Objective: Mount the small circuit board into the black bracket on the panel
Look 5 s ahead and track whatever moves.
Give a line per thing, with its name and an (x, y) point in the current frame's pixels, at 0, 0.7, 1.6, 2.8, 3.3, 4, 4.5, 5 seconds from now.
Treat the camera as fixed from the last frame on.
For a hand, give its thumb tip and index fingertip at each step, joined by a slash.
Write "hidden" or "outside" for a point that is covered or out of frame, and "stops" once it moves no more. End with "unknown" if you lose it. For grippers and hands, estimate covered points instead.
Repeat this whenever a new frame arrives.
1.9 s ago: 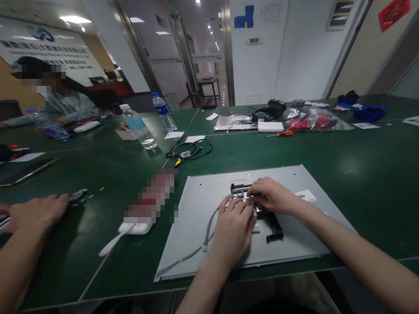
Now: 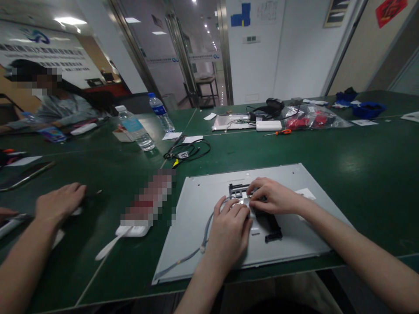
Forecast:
right hand: (253, 204)/(252, 208) (254, 199)/(249, 200) (253, 198)/(248, 200) (250, 203)/(248, 205) (251, 203)/(248, 205) (247, 205)/(251, 211) stops

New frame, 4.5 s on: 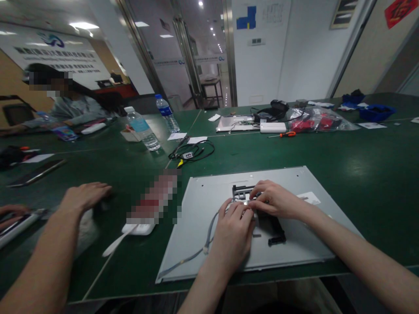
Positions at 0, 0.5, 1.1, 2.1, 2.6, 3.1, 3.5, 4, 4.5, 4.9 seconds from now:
right hand: (251, 206)/(255, 214) (251, 206)/(254, 212) (254, 204)/(250, 208) (257, 201)/(250, 203) (258, 201)/(251, 208) (257, 201)/(248, 202) (256, 201)/(250, 201) (253, 204)/(253, 210) stops

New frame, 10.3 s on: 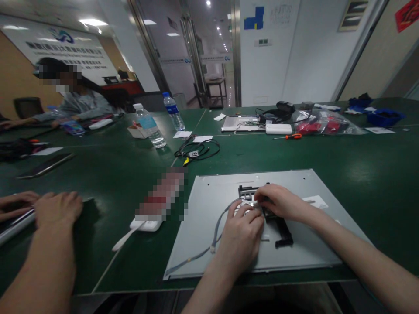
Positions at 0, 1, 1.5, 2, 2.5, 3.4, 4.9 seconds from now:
right hand: (263, 204)/(255, 202) (264, 203)/(258, 203) (264, 202)/(259, 206) (265, 203)/(258, 209) (264, 202)/(257, 207) (266, 203)/(259, 210) (265, 214)/(261, 209)

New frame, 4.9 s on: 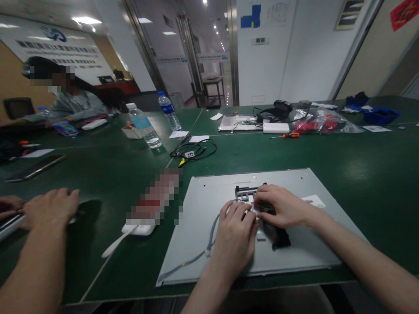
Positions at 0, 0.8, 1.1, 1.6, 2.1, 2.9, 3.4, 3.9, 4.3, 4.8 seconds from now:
left hand: (256, 224)/(260, 220) (260, 226)/(264, 226) (259, 226)/(263, 226) (258, 226)/(262, 227) (259, 225)/(262, 228) (259, 226)/(263, 225) (260, 226)/(263, 226) (259, 225)/(260, 229) (258, 224)/(261, 224) (256, 223)/(259, 224)
right hand: (262, 215)/(257, 210) (264, 223)/(256, 210) (263, 219)/(255, 210) (262, 202)/(256, 205) (264, 203)/(255, 211) (262, 211)/(257, 212) (259, 211)/(257, 211) (259, 210)/(257, 212) (259, 209)/(260, 213) (263, 202)/(256, 203)

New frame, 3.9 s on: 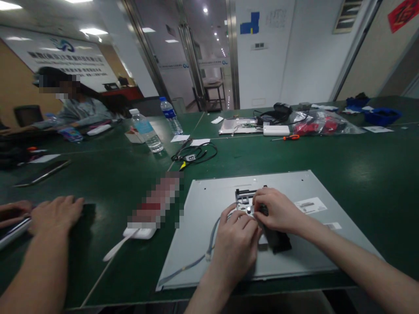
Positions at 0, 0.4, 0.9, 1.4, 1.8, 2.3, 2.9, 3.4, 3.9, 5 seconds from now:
left hand: (259, 229)/(260, 233) (259, 228)/(261, 228) (256, 227)/(260, 228) (257, 229)/(261, 227) (257, 230)/(262, 223) (258, 230)/(262, 222) (258, 230)/(266, 225) stops
right hand: (259, 213)/(257, 216) (260, 213)/(260, 216) (263, 205)/(257, 207) (265, 208)/(256, 214) (263, 207)/(257, 210) (262, 210)/(259, 214) (261, 209)/(260, 215) (261, 209)/(260, 215) (263, 208)/(255, 213) (267, 210)/(256, 217)

